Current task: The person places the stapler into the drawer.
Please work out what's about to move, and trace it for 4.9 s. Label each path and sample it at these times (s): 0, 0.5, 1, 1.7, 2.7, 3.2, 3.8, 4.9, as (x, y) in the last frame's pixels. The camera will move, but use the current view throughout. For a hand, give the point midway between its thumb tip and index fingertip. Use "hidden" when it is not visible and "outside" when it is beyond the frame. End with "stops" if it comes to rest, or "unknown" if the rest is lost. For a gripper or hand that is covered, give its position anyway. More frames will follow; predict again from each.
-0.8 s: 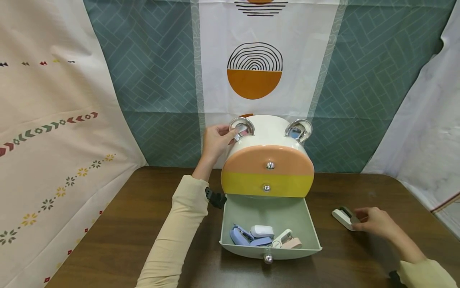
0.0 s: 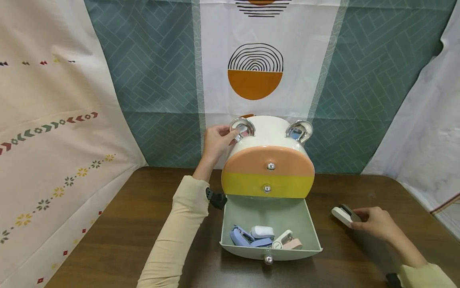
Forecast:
white and gray-brown stapler: (346, 216) (341, 214) (326, 213) (292, 213) (277, 221) (276, 220) (274, 217) (274, 217)
right hand: (350, 219) (345, 217) (330, 216) (296, 214) (284, 222) (279, 221) (283, 218) (278, 268)

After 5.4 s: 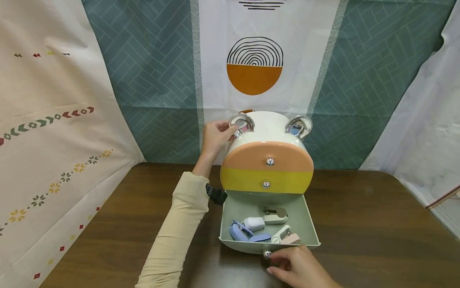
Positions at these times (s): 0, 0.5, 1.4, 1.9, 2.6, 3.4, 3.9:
pale green drawer with silver knob: (268, 225) (268, 225) (268, 223) (268, 212) (266, 204) (265, 200) (264, 199)
right hand: (267, 266) (267, 262) (269, 256) (268, 237) (266, 218) (264, 206) (263, 210)

